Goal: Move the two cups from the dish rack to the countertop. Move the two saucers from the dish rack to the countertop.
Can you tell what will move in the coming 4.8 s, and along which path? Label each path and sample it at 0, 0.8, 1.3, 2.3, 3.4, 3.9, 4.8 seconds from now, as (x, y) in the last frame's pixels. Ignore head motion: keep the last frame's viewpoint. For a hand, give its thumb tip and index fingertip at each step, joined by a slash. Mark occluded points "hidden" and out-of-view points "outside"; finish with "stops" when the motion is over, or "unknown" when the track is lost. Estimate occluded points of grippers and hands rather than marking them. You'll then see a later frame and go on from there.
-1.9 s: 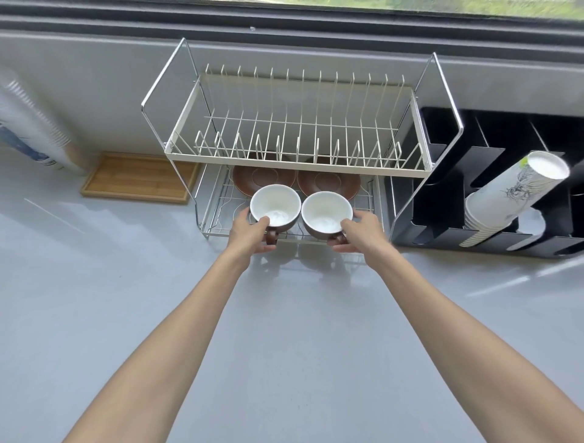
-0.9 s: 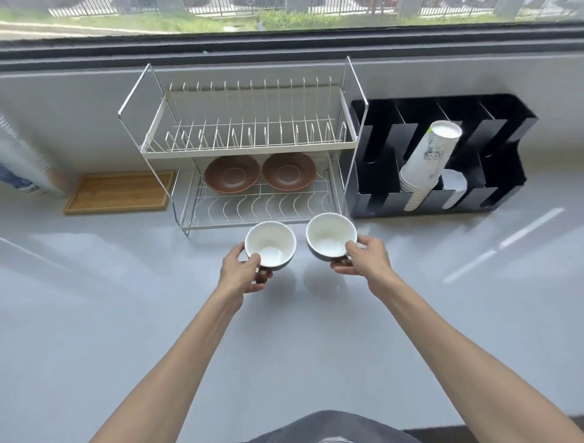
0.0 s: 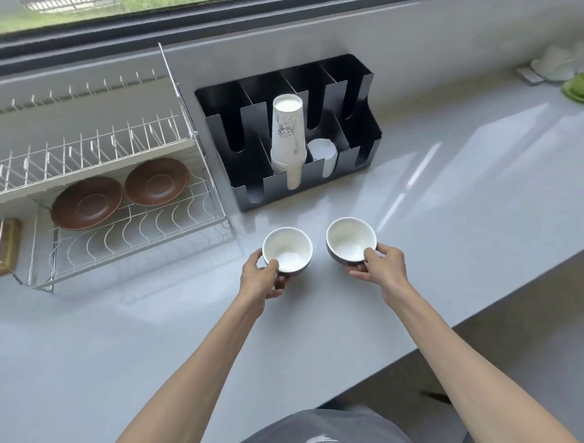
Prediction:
brown cup with white interior: (287, 251) (305, 218) (310, 217) stops
brown cup with white interior: (350, 241) (362, 214) stops
left hand: (273, 270)/(270, 249) (297, 233)/(288, 219) (300, 233)/(292, 219) (272, 230)/(266, 221) (122, 235)/(104, 222) (134, 194)/(128, 203) (150, 217)/(138, 211)
right hand: (369, 258)/(363, 247) (377, 229)/(371, 221) (379, 232)/(371, 225) (363, 216)/(373, 205) (168, 206)/(173, 184) (162, 174)/(172, 164) (173, 174)/(187, 170)

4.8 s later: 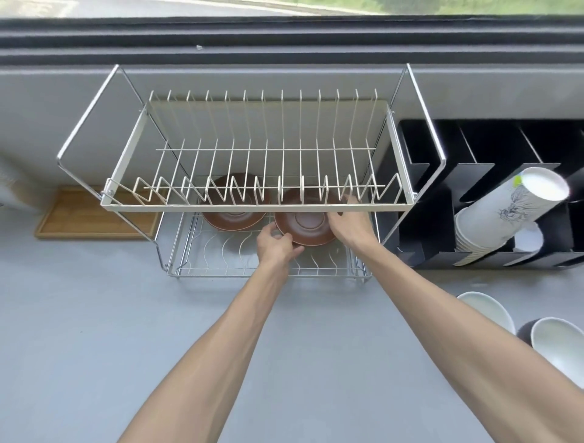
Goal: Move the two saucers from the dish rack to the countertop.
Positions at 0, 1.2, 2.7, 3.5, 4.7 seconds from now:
brown saucer: (308, 217) (367, 357) (430, 414) stops
left hand: (288, 240)/(275, 226) (320, 369)/(327, 349) (380, 389)/(378, 376) (225, 279)/(213, 252) (214, 219)/(204, 197)
right hand: (331, 206)/(342, 201) (412, 361)/(404, 373) (495, 397)/(498, 395) (291, 269)/(295, 233) (254, 204)/(264, 185)

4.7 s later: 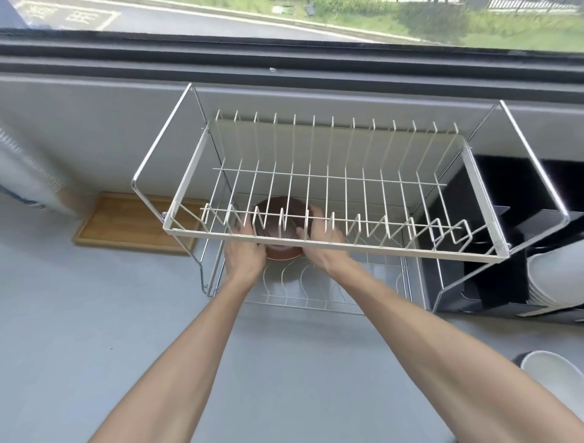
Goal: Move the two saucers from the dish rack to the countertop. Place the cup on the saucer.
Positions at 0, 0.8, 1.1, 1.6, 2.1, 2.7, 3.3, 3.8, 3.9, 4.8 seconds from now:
brown saucer: (281, 228) (310, 305) (349, 357) outside outside outside outside stops
left hand: (259, 242)/(249, 218) (272, 318)/(269, 296) (308, 365)/(309, 336) outside/(443, 429) outside outside outside outside outside outside
right hand: (301, 230)/(311, 210) (353, 306)/(352, 288) (403, 363)/(400, 337) outside outside outside outside outside outside outside

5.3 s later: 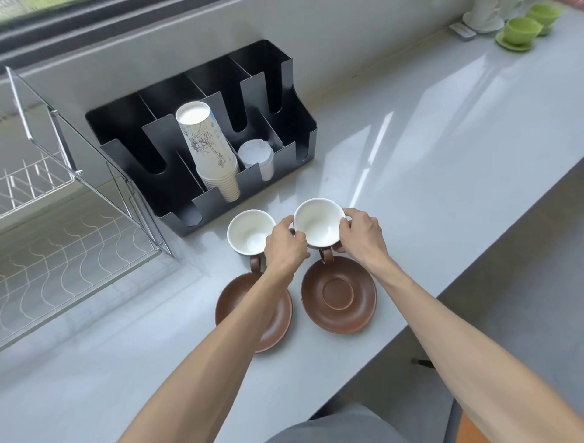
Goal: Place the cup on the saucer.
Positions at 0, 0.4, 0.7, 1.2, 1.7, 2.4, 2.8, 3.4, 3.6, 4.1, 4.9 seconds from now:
brown cup with white interior: (251, 234) (251, 234) (251, 234) (251, 234) (251, 234) (251, 234) (254, 234) (254, 238) (253, 251) (254, 299) (250, 308)
brown cup with white interior: (319, 224) (336, 262) (344, 286) stops
left hand: (294, 235)/(295, 218) (313, 279)/(320, 257) (320, 305)/(333, 284) (317, 306)/(332, 290) (312, 294)/(309, 270) (218, 245)/(218, 238) (231, 242)/(231, 232) (227, 251)/(231, 235) (227, 265)/(230, 248) (226, 317)/(232, 293) (223, 324)/(222, 305)
right hand: (350, 222)/(341, 220) (366, 263)/(356, 256) (376, 288)/(366, 285) (372, 291)/(361, 282) (372, 273)/(376, 266) (276, 230)/(282, 225) (274, 228)/(273, 226) (276, 237)/(273, 234) (276, 251)/(271, 248) (281, 296)/(276, 298) (272, 304)/(269, 305)

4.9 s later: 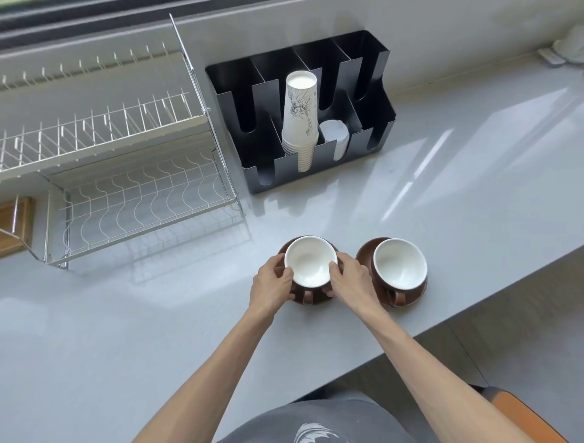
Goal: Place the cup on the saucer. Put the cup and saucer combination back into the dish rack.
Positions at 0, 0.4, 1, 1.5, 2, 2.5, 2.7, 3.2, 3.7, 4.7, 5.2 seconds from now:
brown cup with white interior: (310, 263) (310, 263) (310, 263) (308, 263) (277, 256) (210, 249) (189, 238) (170, 193) (170, 165) (173, 154) (171, 155)
brown saucer: (309, 277) (309, 277) (309, 274) (308, 274) (278, 269) (219, 265) (200, 256) (181, 212) (179, 182) (181, 170) (179, 168)
left hand: (286, 269)/(285, 255) (286, 266)/(284, 255) (289, 257)/(275, 254) (286, 258)/(285, 256) (253, 253)/(252, 251) (182, 250)/(182, 248) (160, 240)/(161, 239) (144, 192)/(144, 194) (144, 165)/(145, 170) (150, 153)/(153, 157) (145, 170)/(150, 172)
right hand: (333, 262)/(326, 265) (334, 255)/(331, 255) (333, 245)/(329, 248) (332, 246)/(338, 268) (299, 235)/(305, 259) (228, 223)/(230, 240) (207, 211)/(217, 234) (188, 167)/(201, 190) (186, 145)/(190, 160) (187, 136)/(197, 146) (180, 158)/(191, 157)

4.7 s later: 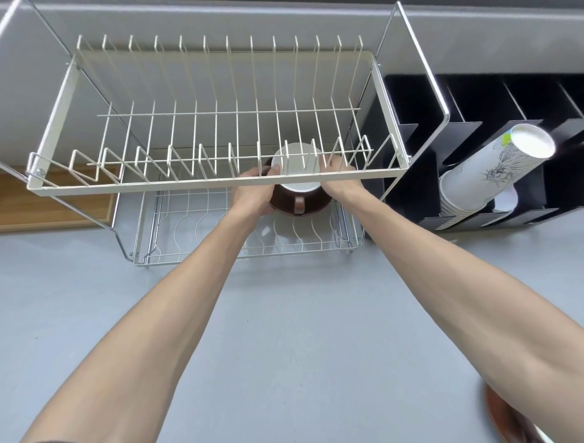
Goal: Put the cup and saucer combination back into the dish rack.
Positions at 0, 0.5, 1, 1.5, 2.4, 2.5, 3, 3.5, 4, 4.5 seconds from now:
brown cup with white interior: (540, 432) (540, 432) (540, 432) (540, 432) (583, 433) (583, 433) (558, 425) (455, 386) (349, 351) (248, 307)
brown saucer: (511, 420) (511, 420) (511, 420) (511, 420) (542, 422) (541, 422) (520, 415) (432, 383) (342, 356) (254, 317)
left hand: (277, 166)/(278, 171) (280, 199)/(276, 194) (356, 296)/(348, 261) (490, 364)/(480, 325) (562, 417)/(527, 379) (561, 416)/(528, 380) (537, 406)/(506, 368) (439, 374)/(417, 336) (329, 342)/(318, 314) (220, 294)/(218, 272)
right hand: (325, 155)/(324, 165) (322, 191)/(326, 187) (383, 288)/(390, 268) (559, 372)/(570, 350) outside/(581, 436) outside/(583, 436) (572, 404)/(565, 427) (480, 359)/(469, 375) (379, 324)/(368, 336) (278, 278)/(281, 299)

